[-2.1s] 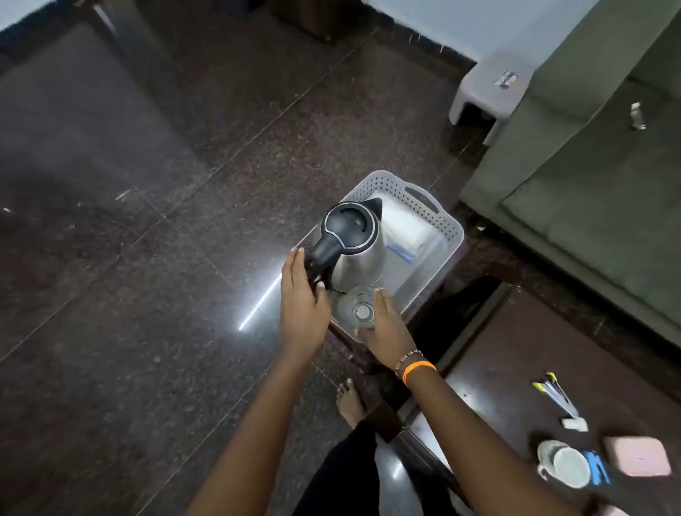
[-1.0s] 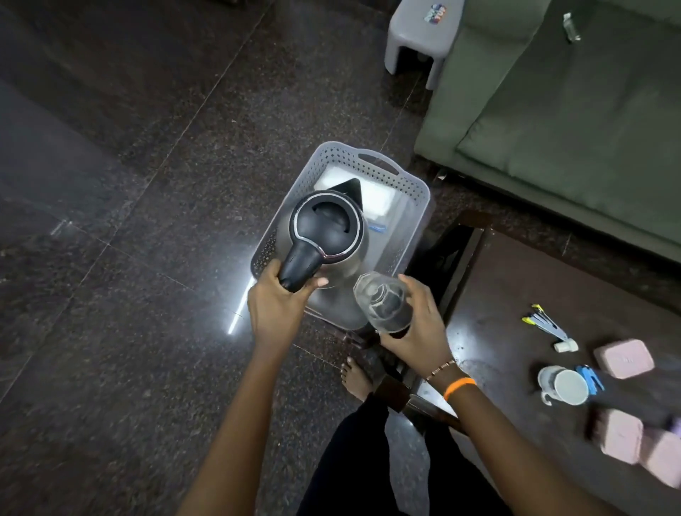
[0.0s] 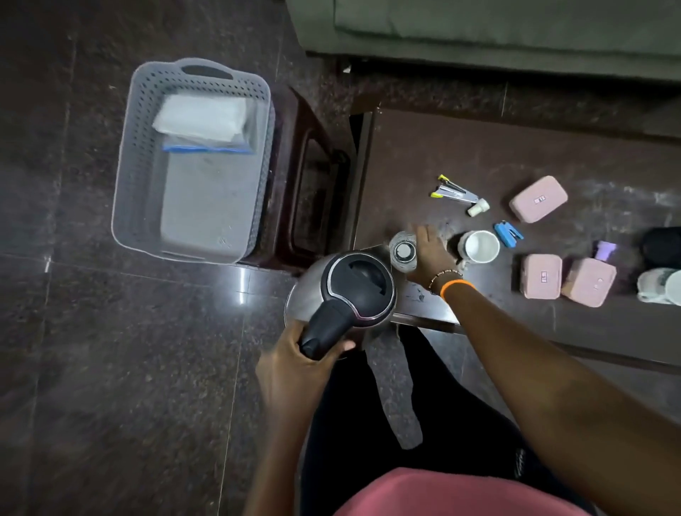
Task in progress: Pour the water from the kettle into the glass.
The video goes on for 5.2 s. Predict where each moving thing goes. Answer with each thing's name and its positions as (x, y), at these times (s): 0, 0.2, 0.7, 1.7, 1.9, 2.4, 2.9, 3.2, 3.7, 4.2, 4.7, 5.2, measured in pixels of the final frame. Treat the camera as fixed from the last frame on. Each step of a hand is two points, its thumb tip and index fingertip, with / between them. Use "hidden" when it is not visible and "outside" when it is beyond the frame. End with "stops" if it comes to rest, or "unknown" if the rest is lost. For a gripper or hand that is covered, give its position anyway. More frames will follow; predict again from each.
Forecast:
steel electric kettle: (343, 298) (356, 301) (386, 304) (395, 286) (399, 287) (398, 294) (395, 299) (397, 302) (400, 306) stops
left hand: (355, 341)/(318, 345) (369, 341)/(329, 344) (380, 334)/(364, 333) (392, 301)/(371, 318) (395, 301)/(372, 319) (394, 302)/(374, 321) (395, 300)/(374, 323) (395, 301)/(376, 327) (398, 302)/(378, 327) (401, 300)/(383, 325) stops
right hand: (405, 272)/(413, 230) (412, 278)/(419, 226) (438, 276)/(432, 236) (442, 289)/(431, 237) stops

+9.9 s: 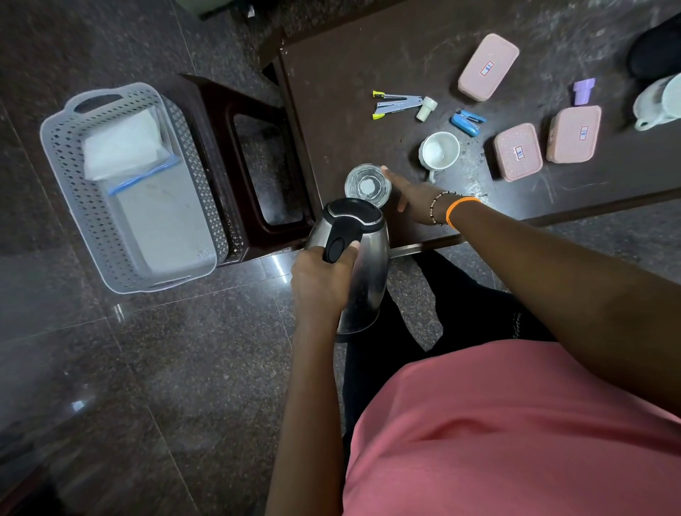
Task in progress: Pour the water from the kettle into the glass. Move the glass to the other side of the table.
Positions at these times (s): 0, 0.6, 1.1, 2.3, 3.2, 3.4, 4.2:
steel electric kettle: (348, 263) (346, 251) (304, 246) (137, 210) (132, 226) stops
clear drinking glass: (367, 185) (367, 185) (367, 185) (367, 185) (362, 187) (370, 185) (554, 2)
left hand: (354, 239)/(345, 269) (353, 253)/(331, 280) (269, 305)/(259, 298) (89, 269)/(75, 272) (287, 246)/(284, 226) (323, 228)/(322, 206) (479, 126)/(491, 95)
right hand: (415, 209)/(384, 165) (417, 207)/(383, 166) (339, 204)/(329, 205) (207, 204)/(199, 199) (372, 211)/(349, 176) (380, 210)/(356, 171) (545, 40)/outside

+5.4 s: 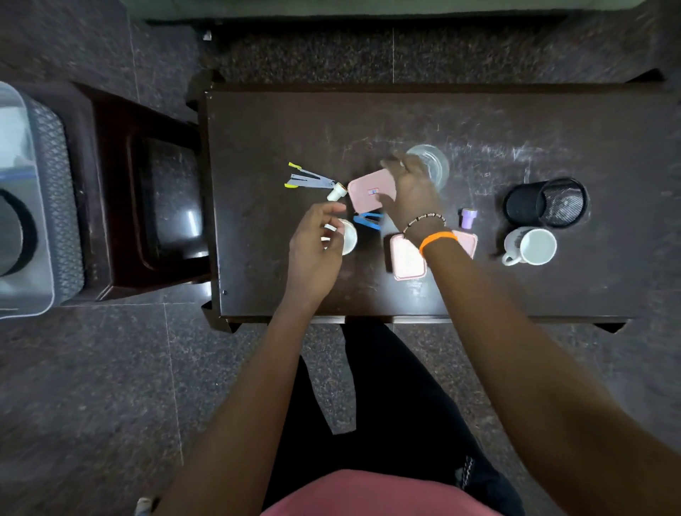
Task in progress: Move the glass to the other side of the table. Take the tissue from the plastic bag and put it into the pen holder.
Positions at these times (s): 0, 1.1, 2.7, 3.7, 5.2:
clear zip bag with blue seal: (11, 144) (0, 132) (374, 270) (394, 296) (418, 283)
pink rectangular box: (372, 190) hidden (388, 193) stops
left hand: (336, 233)/(346, 209) outside (343, 306)/(351, 306) (387, 348)/(400, 327) (356, 311)/(344, 283)
right hand: (383, 194)/(384, 159) (35, 194)/(27, 175) (437, 295)/(404, 283) unknown

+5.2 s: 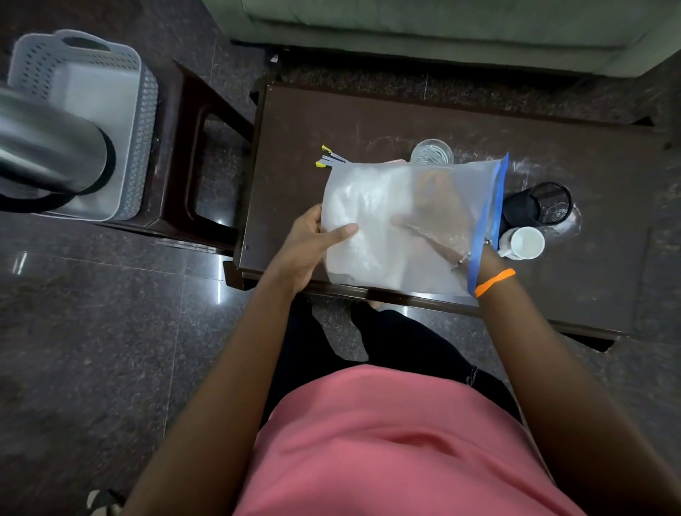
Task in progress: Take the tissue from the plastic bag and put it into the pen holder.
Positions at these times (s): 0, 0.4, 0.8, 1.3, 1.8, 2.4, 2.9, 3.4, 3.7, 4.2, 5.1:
clear zip bag with blue seal: (410, 226) (358, 215) (382, 213) (410, 245) (455, 239) (453, 224) (447, 210) (415, 222) (382, 219) (310, 224) (288, 199)
white tissue: hidden (490, 171) (432, 190) (425, 202) (558, 215) (545, 200) stops
left hand: (355, 226)/(349, 211) (318, 219)/(290, 203) (356, 206)/(374, 192) (409, 200)/(411, 205) (436, 210)/(443, 205) (423, 222)/(435, 209) (419, 228)/(425, 209) (355, 209)/(338, 211) (335, 214)/(343, 201) (261, 211)/(267, 210) (263, 240)/(268, 240)

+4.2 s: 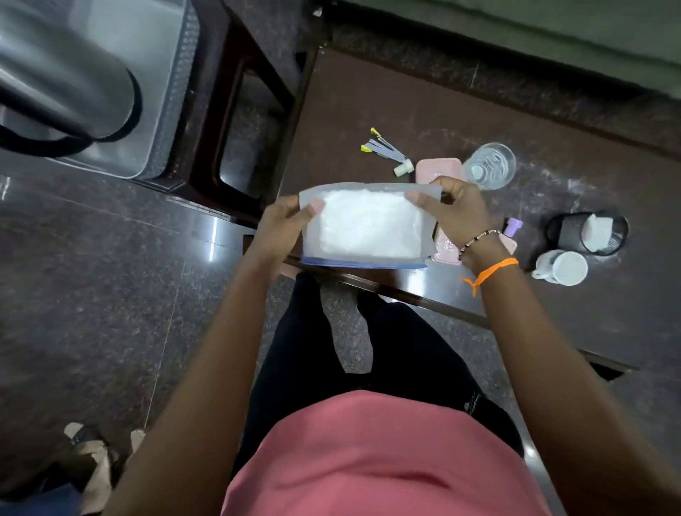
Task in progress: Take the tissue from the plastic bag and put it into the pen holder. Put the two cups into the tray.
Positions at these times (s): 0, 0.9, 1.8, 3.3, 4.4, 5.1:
clear zip bag with blue seal: (368, 225) (328, 182) (330, 171) stops
white cup: (390, 205) (390, 205) (396, 207) (360, 202) (127, 133) (122, 135)
white cup: (562, 268) (562, 268) (562, 268) (418, 184) (131, 77) (132, 81)
left hand: (318, 202)/(326, 203) (302, 226)/(305, 226) (380, 231)/(383, 231) (350, 234)/(349, 231) (113, 155)/(115, 154) (119, 152)/(125, 152)
right hand: (404, 197)/(422, 203) (355, 148)/(336, 142) (445, 251)/(435, 243) (412, 215)/(407, 223) (136, 87)/(150, 101) (147, 107)/(155, 108)

